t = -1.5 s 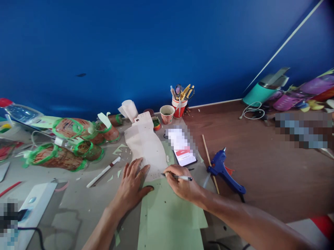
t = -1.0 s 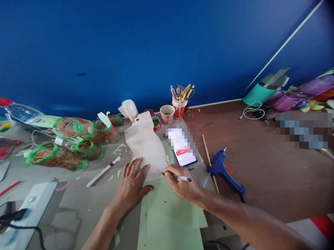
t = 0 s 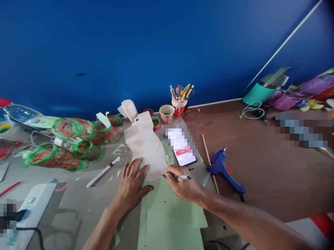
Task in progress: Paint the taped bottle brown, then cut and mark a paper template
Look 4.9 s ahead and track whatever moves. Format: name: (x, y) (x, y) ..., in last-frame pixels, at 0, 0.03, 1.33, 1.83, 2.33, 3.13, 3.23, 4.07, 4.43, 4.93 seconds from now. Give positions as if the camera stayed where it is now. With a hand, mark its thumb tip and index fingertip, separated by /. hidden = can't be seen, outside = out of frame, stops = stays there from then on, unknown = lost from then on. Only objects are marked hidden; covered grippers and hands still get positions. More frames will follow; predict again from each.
right hand: (168, 173)/(166, 179) (169, 173)/(167, 179) (169, 169)/(166, 175) (168, 171)/(165, 176) (168, 171)/(165, 176) (169, 172)/(167, 179) (169, 172)/(167, 178) (168, 169)/(165, 174) (167, 172)/(163, 167) (170, 170)/(165, 162)

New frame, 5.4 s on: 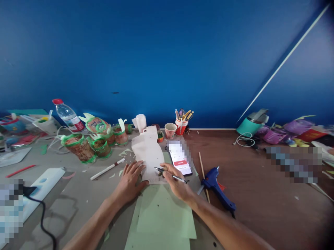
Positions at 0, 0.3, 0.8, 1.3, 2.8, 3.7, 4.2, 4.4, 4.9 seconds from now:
right hand: (163, 171)/(159, 166) (160, 175)/(156, 171) stops

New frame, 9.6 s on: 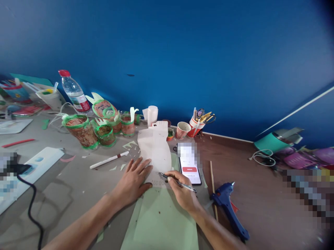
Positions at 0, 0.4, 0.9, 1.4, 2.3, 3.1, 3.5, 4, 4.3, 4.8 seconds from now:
black and white pen: (178, 183) (176, 184) (175, 184) (175, 183) (175, 183) (178, 177) (181, 177) (184, 173) stops
left hand: (148, 182)/(152, 167) (148, 182)/(152, 168) (148, 182)/(152, 167) (148, 183)/(153, 167) (148, 182)/(153, 167) (148, 182)/(152, 167) (147, 179)/(151, 167) (146, 171)/(149, 161) (146, 169)/(148, 159) (141, 165)/(142, 164)
right hand: (168, 177)/(164, 177) (165, 178)/(160, 175) (165, 178)/(160, 175) (165, 177)/(160, 175) (164, 177)/(160, 175) (170, 173)/(166, 170) (174, 172)/(169, 169) (183, 170)/(177, 167) (185, 169)/(178, 167) (180, 169)/(175, 166)

